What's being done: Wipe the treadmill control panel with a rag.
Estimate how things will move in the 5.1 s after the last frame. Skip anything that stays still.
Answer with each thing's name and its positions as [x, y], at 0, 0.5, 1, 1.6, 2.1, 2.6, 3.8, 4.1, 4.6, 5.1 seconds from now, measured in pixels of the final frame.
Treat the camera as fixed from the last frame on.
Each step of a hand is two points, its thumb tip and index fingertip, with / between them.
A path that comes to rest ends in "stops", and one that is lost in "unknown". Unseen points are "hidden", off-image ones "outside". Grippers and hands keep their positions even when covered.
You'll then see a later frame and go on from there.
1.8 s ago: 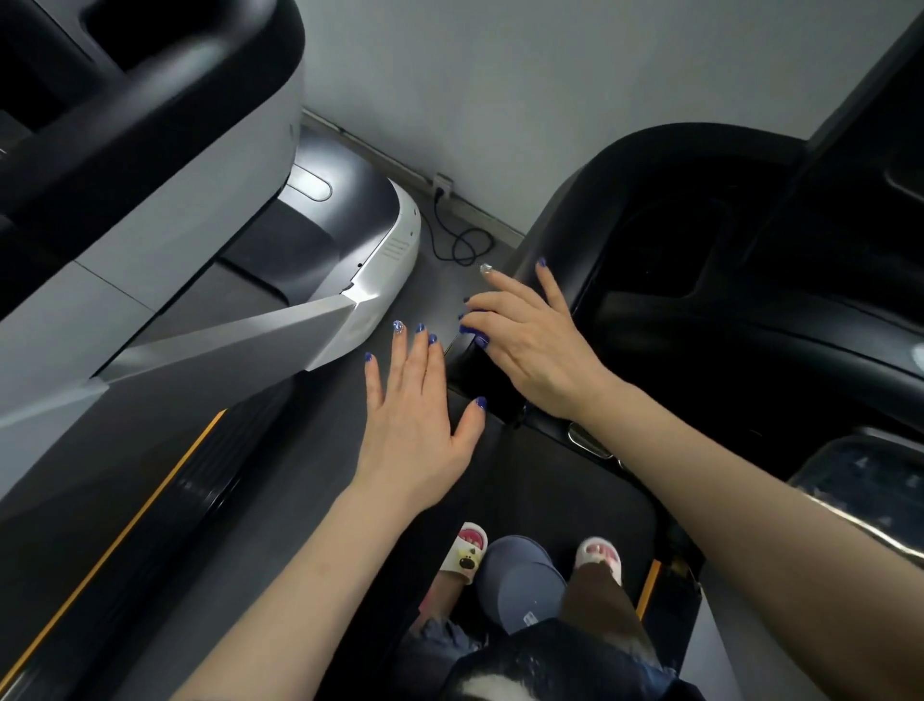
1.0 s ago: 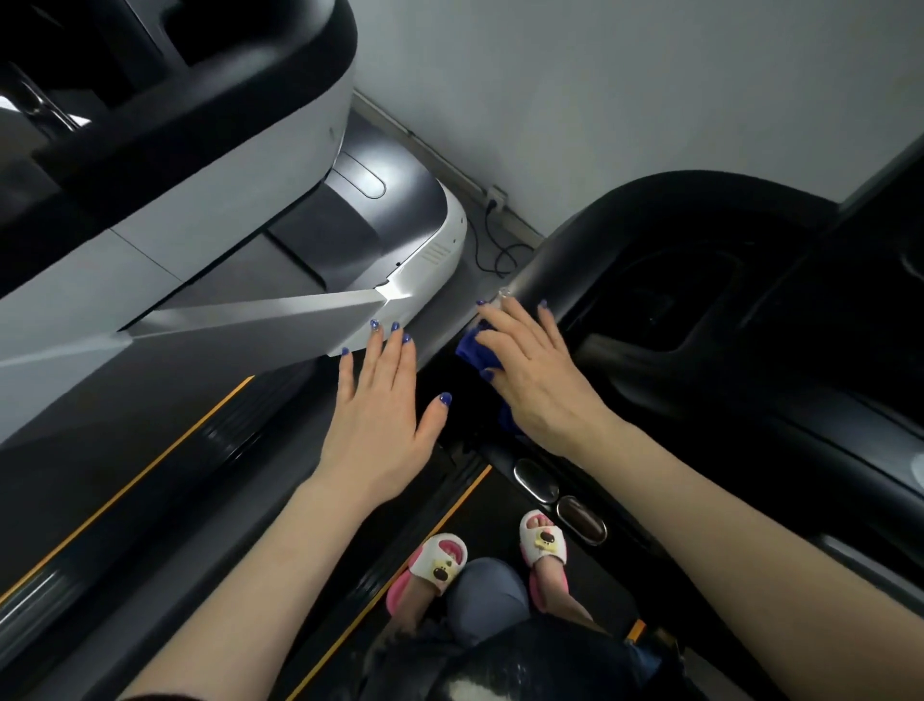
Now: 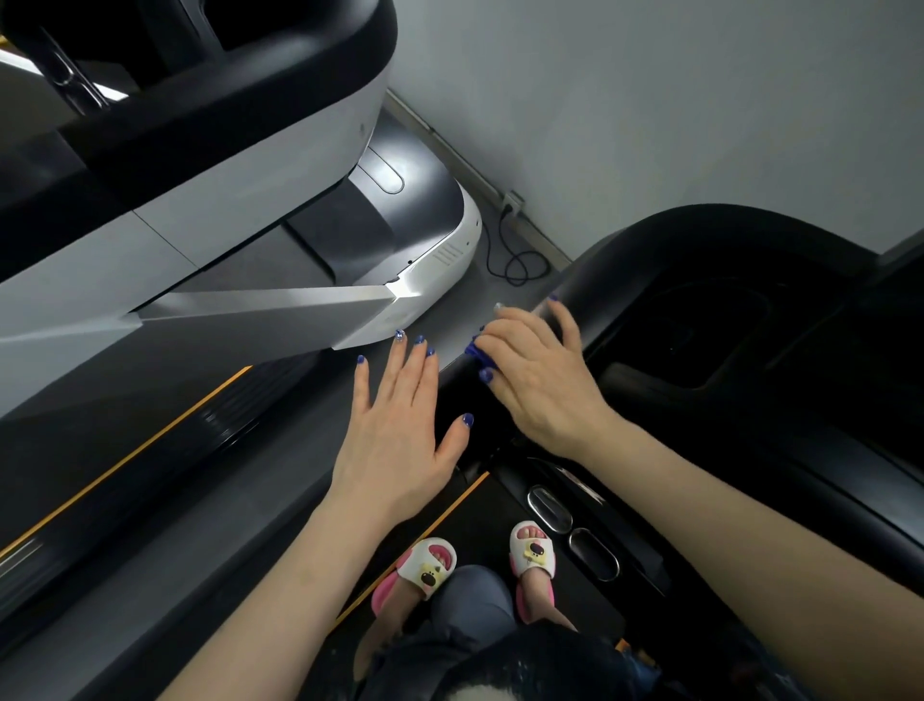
blue rag: [479, 353] [526, 362] [508, 334] [524, 334] [520, 323] [524, 315] [551, 295] [550, 287] [572, 276] [576, 272]
left hand: [462, 409]/[430, 344] [490, 381]/[459, 324] [494, 376]/[462, 324] [496, 373]/[465, 321] [497, 374]/[464, 321] [497, 374]/[465, 323] [543, 321]/[513, 277] [543, 321]/[513, 277] [543, 322]/[513, 280] [563, 304]/[528, 261]
right hand: [492, 368]/[482, 344] [541, 384]/[529, 345] [531, 345]/[509, 327] [540, 353]/[525, 323] [533, 329]/[519, 307] [543, 319]/[529, 306] [572, 303]/[554, 281] [570, 283]/[553, 279] [590, 293]/[578, 264] [591, 288]/[578, 260]

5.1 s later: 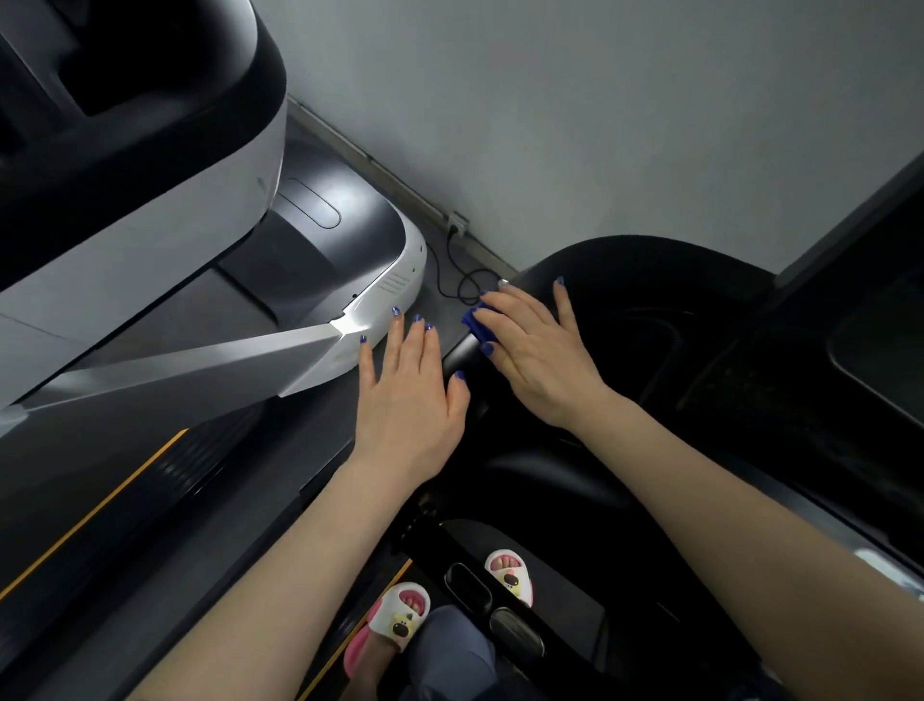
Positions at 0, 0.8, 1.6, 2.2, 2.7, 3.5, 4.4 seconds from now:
blue rag: [478, 325] [500, 305] [504, 289] [517, 278] [496, 285] [542, 291] [566, 249]
left hand: [456, 370]/[426, 319] [469, 358]/[440, 315] [503, 329]/[475, 293] [501, 329]/[476, 296] [502, 331]/[475, 296] [500, 329]/[476, 294] [537, 318]/[529, 278]
right hand: [491, 343]/[481, 310] [517, 319]/[503, 298] [516, 287]/[505, 278] [529, 287]/[521, 269] [498, 271]/[505, 284] [549, 315]/[544, 271] [571, 255]/[577, 220]

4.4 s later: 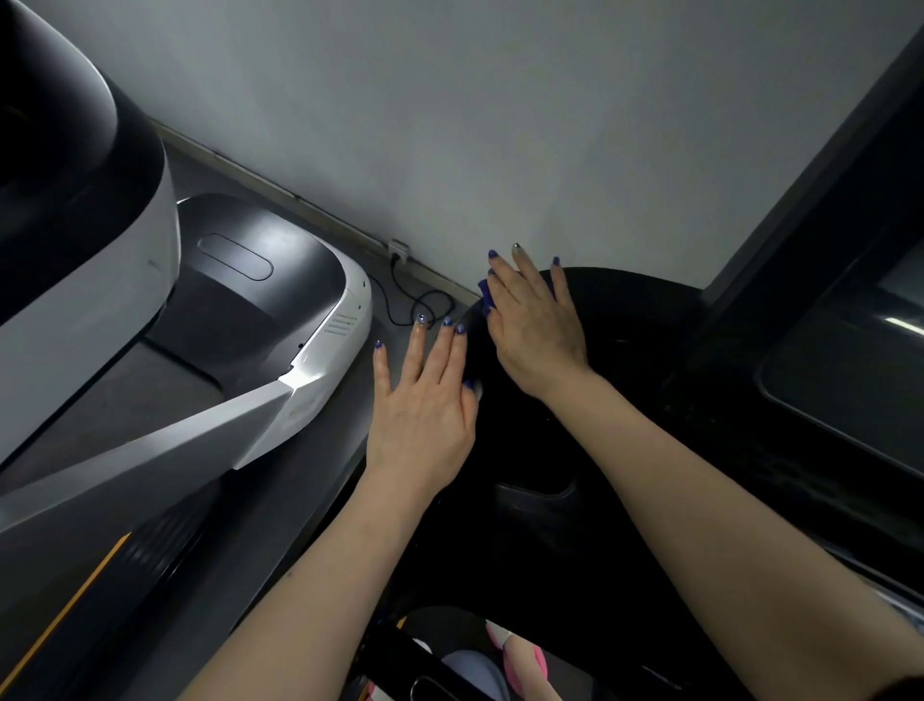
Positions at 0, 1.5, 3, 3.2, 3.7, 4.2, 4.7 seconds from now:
blue rag: [487, 295] [551, 303] [543, 330] [639, 418] outside outside outside
left hand: [466, 380]/[453, 333] [465, 382]/[456, 332] [460, 382]/[455, 329] [470, 378]/[463, 326] [663, 513]/[703, 467] outside outside
right hand: [492, 302]/[493, 262] [536, 313]/[573, 279] [565, 363]/[554, 330] [565, 425]/[545, 378] outside/[873, 621] outside outside

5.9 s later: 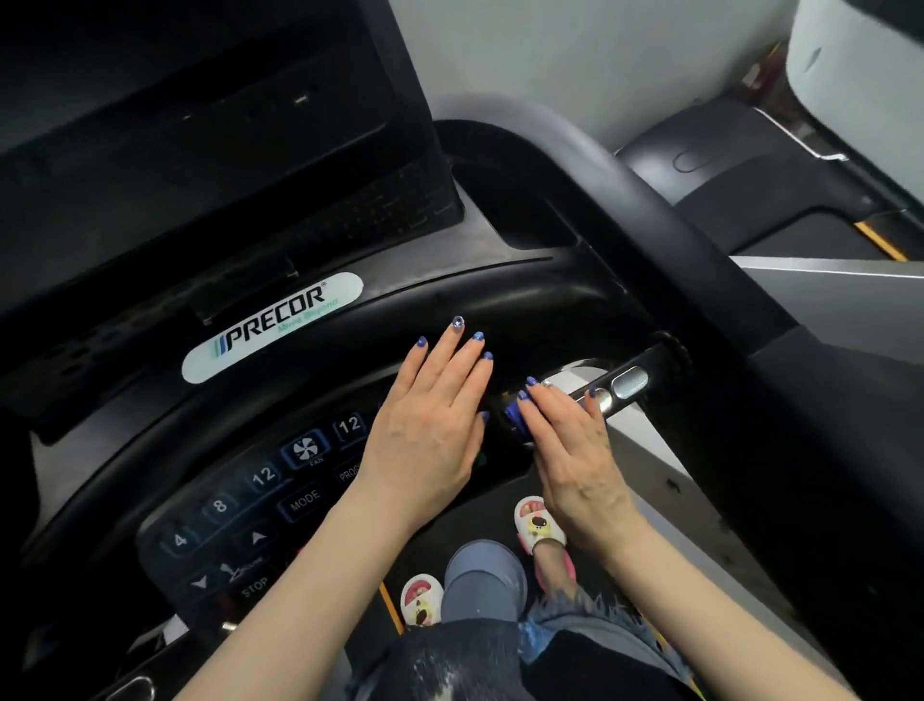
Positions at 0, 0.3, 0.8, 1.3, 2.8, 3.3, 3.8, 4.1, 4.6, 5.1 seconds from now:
blue rag: [517, 415] [523, 415] [537, 404] [569, 393] [646, 376] [714, 301] [712, 304] [709, 293] [683, 290] [684, 291]
left hand: [479, 405]/[478, 351] [479, 410]/[481, 355] [476, 412]/[483, 357] [502, 433]/[507, 380] [566, 442]/[561, 406] [606, 326]/[623, 278] [625, 258]/[654, 195] [628, 267]/[658, 206] [607, 269]/[652, 212] [595, 270]/[651, 215]
right hand: [539, 438]/[524, 395] [542, 447]/[529, 398] [560, 423]/[544, 388] [593, 416]/[579, 375] [659, 402]/[653, 364] [765, 298]/[773, 260] [771, 313]/[756, 275] [707, 311]/[736, 285] [662, 347]/[721, 284] [670, 341]/[731, 284]

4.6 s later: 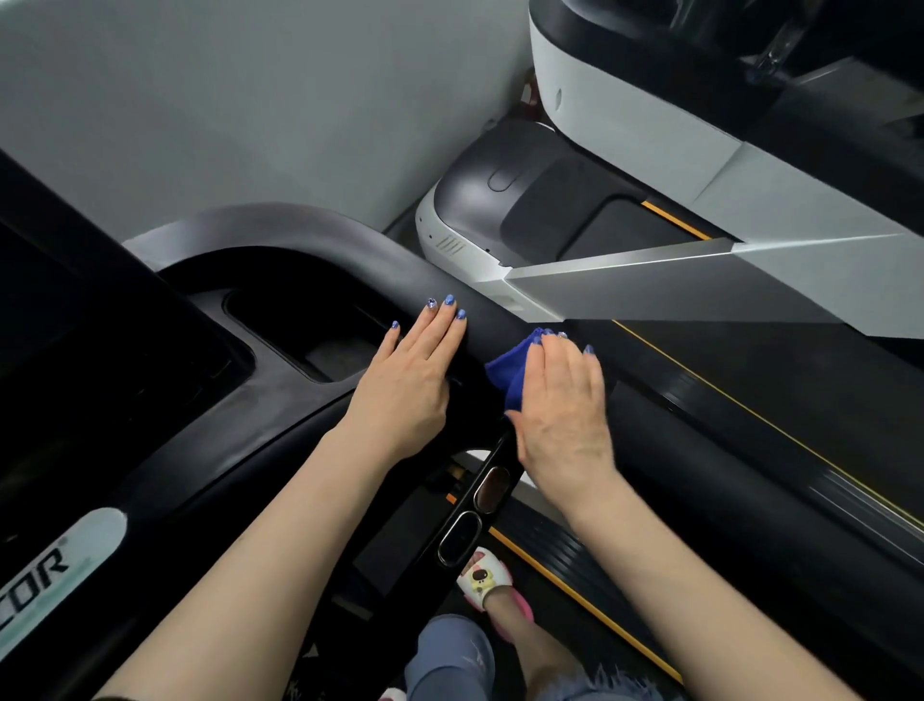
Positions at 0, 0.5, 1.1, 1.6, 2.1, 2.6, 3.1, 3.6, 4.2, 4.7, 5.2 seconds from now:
blue rag: [513, 369] [514, 371] [480, 344] [474, 335] [434, 305] [418, 317] [394, 342] [398, 323] [387, 292] [370, 278] [343, 264]
left hand: [434, 373]/[456, 305] [422, 378]/[456, 309] [352, 394]/[338, 336] [350, 393]/[330, 337] [350, 392]/[324, 336] [335, 390]/[311, 337] [330, 400]/[304, 350] [331, 397]/[301, 347] [331, 397]/[303, 347] [314, 396]/[290, 346] [302, 400]/[273, 352]
right hand: [514, 430]/[543, 355] [519, 422]/[551, 356] [480, 394]/[520, 327] [481, 355]/[501, 322] [436, 317]/[464, 283] [436, 347]/[427, 294] [405, 334]/[395, 310] [416, 316]/[402, 291] [390, 281]/[382, 255] [371, 315]/[370, 251] [365, 308]/[356, 249]

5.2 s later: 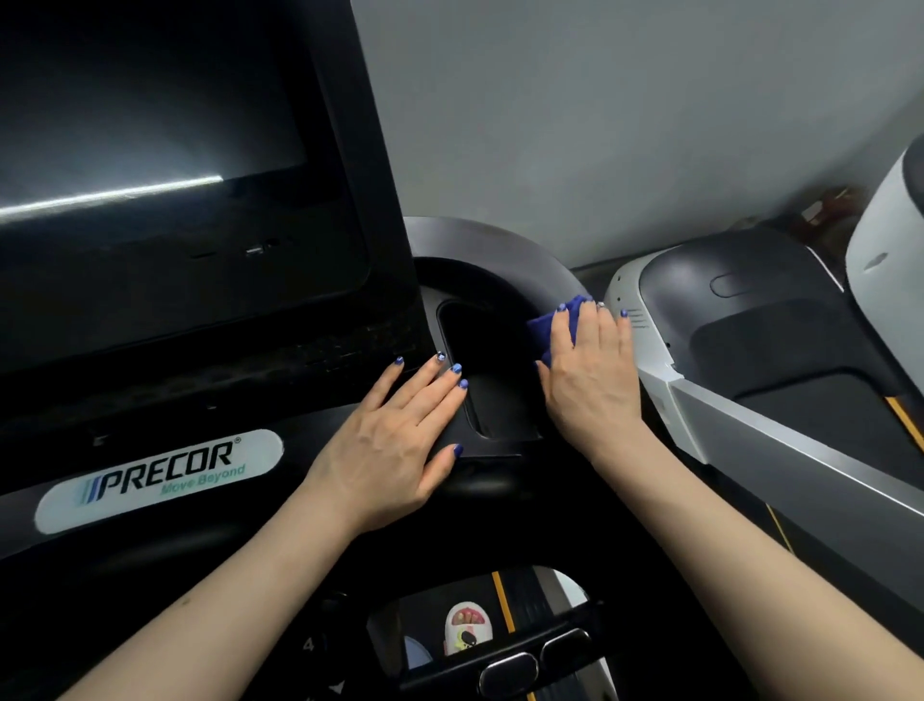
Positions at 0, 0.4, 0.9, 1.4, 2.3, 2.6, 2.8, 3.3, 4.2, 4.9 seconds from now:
blue rag: [553, 327] [530, 286] [537, 292] [509, 263] [434, 260] [422, 249] [423, 251] [415, 240] [519, 286] [501, 425]
left hand: [453, 440]/[455, 379] [453, 441]/[455, 380] [441, 443]/[439, 382] [441, 441]/[438, 380] [440, 441]/[437, 381] [440, 441]/[437, 382] [440, 440]/[437, 382] [441, 442]/[435, 383] [441, 441]/[437, 385] [349, 496]/[355, 419]
right hand: [547, 376]/[574, 320] [535, 325]/[552, 285] [534, 314]/[550, 270] [502, 286]/[519, 241] [462, 265]/[444, 234] [444, 264]/[436, 246] [448, 262]/[436, 237] [428, 250]/[426, 225] [523, 312]/[534, 267] [518, 414]/[519, 404]

